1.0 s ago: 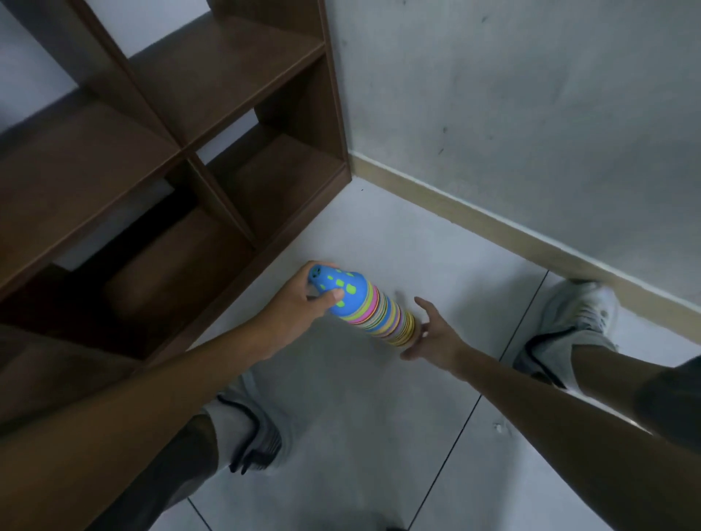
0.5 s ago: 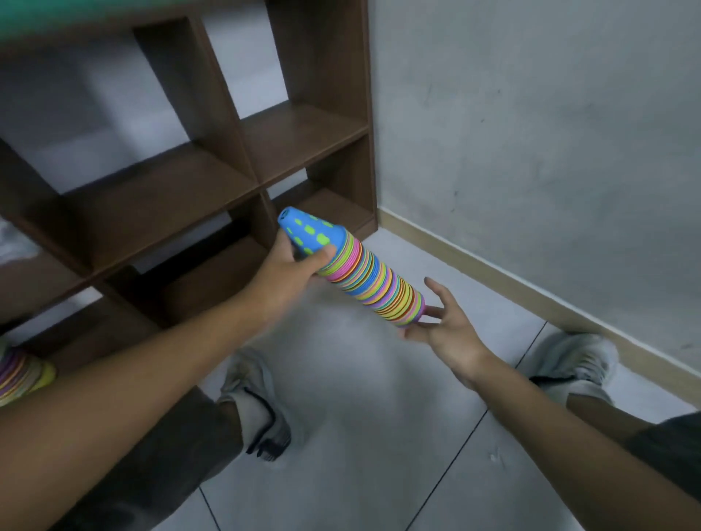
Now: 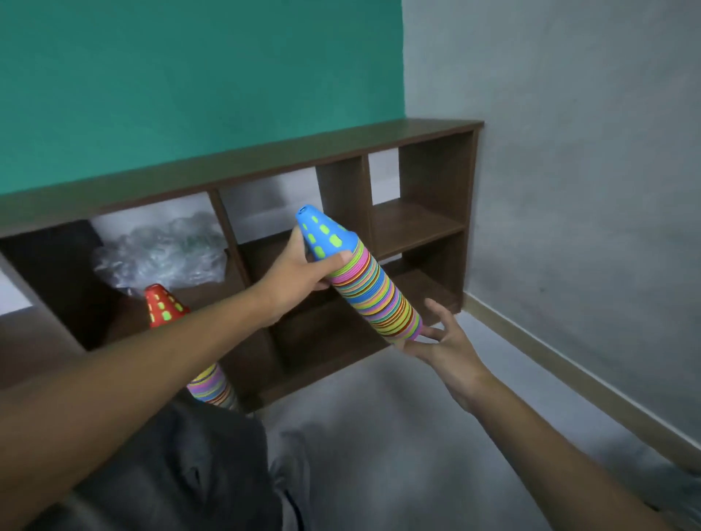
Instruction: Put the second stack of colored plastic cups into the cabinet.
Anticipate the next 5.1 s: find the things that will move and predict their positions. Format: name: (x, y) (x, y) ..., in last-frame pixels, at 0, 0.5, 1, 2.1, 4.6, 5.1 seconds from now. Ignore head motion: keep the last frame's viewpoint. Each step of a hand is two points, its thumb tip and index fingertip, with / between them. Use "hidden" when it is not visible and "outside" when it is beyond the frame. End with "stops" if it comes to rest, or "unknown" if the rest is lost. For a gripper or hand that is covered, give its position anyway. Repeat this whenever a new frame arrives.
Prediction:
blue-topped stack of colored cups: (359, 276) (208, 248) (132, 223) (125, 246) outside (10, 283)
red-topped stack of colored cups: (202, 374) (202, 374) (202, 374) (202, 374) (126, 383) (174, 345)
left hand: (349, 253)/(332, 229) (170, 233)/(159, 223) (95, 194)/(86, 197) (112, 208)/(100, 209) outside outside
right hand: (394, 345)/(422, 302) (278, 279)/(307, 245) (200, 274)/(228, 248) (166, 315)/(187, 293) (225, 410)/(216, 414) (286, 357)/(285, 366)

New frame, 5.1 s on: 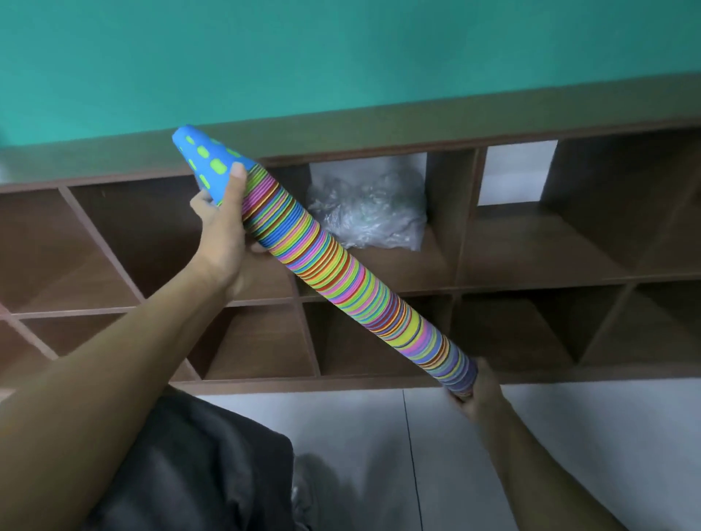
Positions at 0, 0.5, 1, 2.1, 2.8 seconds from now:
blue-topped stack of colored cups: (268, 214) (265, 168) (224, 34) (246, 87) (281, 82)
red-topped stack of colored cups: (399, 325) (496, 285) (609, 64) (436, 73) (415, 69)
left hand: (239, 166)/(232, 192) (266, 125)/(229, 147) outside/(210, 57) (245, 42)/(217, 128) (288, 70)/(252, 112)
right hand: (474, 360)/(464, 366) (603, 298)/(651, 348) outside (521, 51)/(611, 52) (478, 62)/(543, 51)

